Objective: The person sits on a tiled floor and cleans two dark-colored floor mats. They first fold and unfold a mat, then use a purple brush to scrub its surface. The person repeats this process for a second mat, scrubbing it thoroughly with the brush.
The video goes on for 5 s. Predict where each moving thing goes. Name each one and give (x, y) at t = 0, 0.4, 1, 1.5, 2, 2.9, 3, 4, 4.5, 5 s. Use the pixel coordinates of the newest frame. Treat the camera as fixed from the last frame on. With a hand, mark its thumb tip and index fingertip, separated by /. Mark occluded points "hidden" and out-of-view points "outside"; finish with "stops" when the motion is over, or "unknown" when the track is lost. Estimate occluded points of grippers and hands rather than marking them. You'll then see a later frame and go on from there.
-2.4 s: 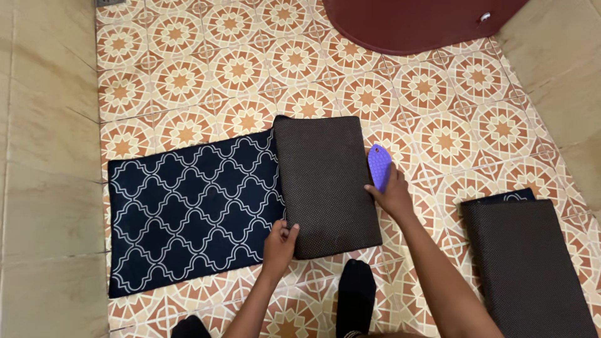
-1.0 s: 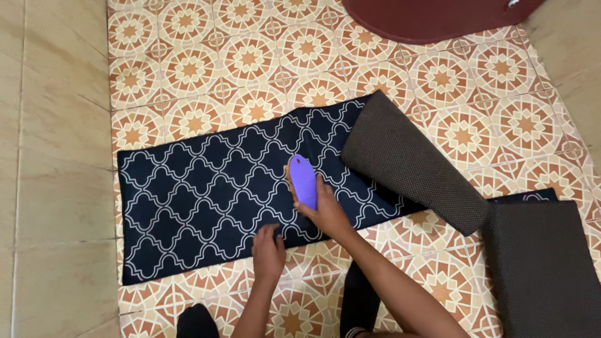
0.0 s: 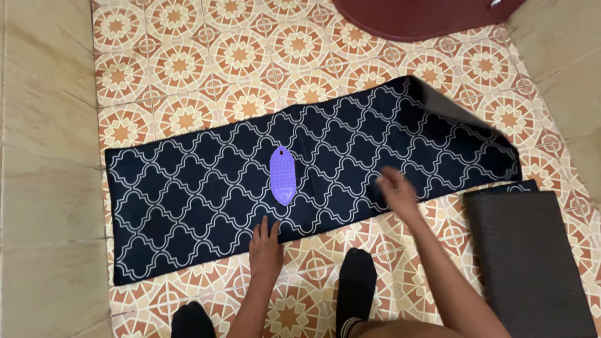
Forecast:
purple scrub brush: (283, 176) (283, 176) (283, 176) (283, 176) (283, 176) (283, 176) (283, 176) (283, 176) (283, 176) (298, 172)
left hand: (281, 245)/(277, 220) (274, 241)/(278, 234) (280, 228)/(279, 226) (293, 244)/(298, 219) (296, 244)/(300, 222) (197, 260)/(197, 243) (198, 258)/(198, 244) (200, 259)/(202, 249) (214, 251)/(205, 238) (159, 249)/(136, 238)
right hand: (377, 177)/(383, 165) (368, 220)/(358, 196) (375, 194)/(378, 181) (428, 183)/(423, 191) (447, 183)/(442, 186) (332, 230)/(326, 204) (343, 229)/(330, 203) (353, 228)/(354, 216) (319, 170)/(319, 152) (291, 196)/(308, 170)

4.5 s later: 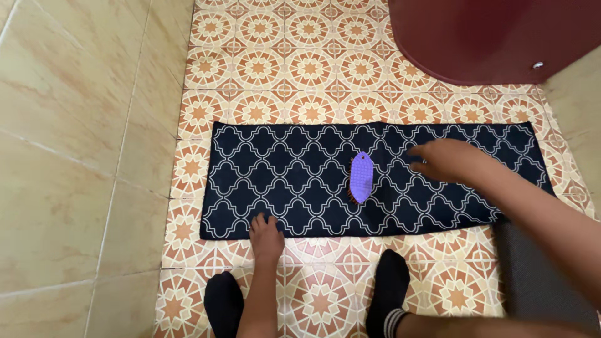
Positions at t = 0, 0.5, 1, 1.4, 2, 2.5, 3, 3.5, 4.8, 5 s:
navy patterned floor mat: (383, 178) (389, 172) (392, 170) (400, 167) stops
purple scrub brush: (361, 177) (369, 175) (369, 173) (380, 174) (302, 185) (263, 192) (298, 208) (217, 214) (221, 210) (212, 196)
left hand: (280, 233)/(274, 220) (232, 222)/(215, 208) (226, 223)/(217, 212) (237, 218)/(230, 209) (293, 192)/(286, 188) (275, 190)/(272, 191) (306, 208)/(291, 204) (232, 219)/(206, 214) (237, 217)/(214, 213) (230, 197)/(205, 193)
right hand: (410, 169)/(408, 156) (358, 195)/(375, 175) (357, 191)/(382, 173) (368, 192)/(393, 179) (297, 208)/(312, 189) (286, 208)/(285, 187) (323, 225)/(332, 188) (326, 234)/(325, 190) (333, 228)/(339, 192) (334, 230)/(338, 192)

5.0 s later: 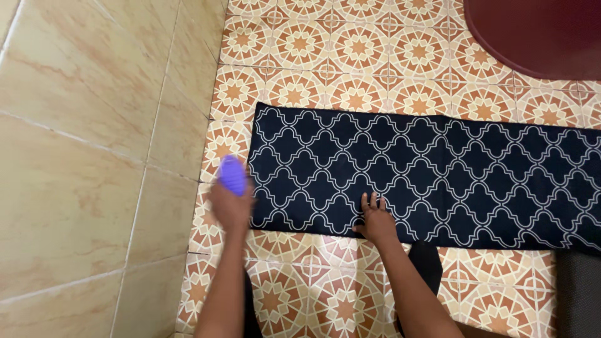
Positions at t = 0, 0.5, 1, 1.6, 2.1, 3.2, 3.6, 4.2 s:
purple scrub brush: (233, 182) (272, 194) (334, 202) (270, 184) (231, 198) (282, 182) (289, 198) (327, 204)
left hand: (251, 185)/(226, 178) (286, 204)/(258, 193) (342, 208)/(322, 198) (284, 191)/(263, 184) (248, 203)/(224, 202) (295, 192)/(291, 194) (302, 207)/(284, 197) (338, 211)/(315, 195)
right hand: (355, 231)/(364, 192) (354, 233)/(363, 193) (353, 231)/(361, 191) (353, 230)/(362, 190) (354, 231)/(364, 191) (355, 232)/(364, 192) (355, 231)/(364, 191) (345, 229)/(347, 185)

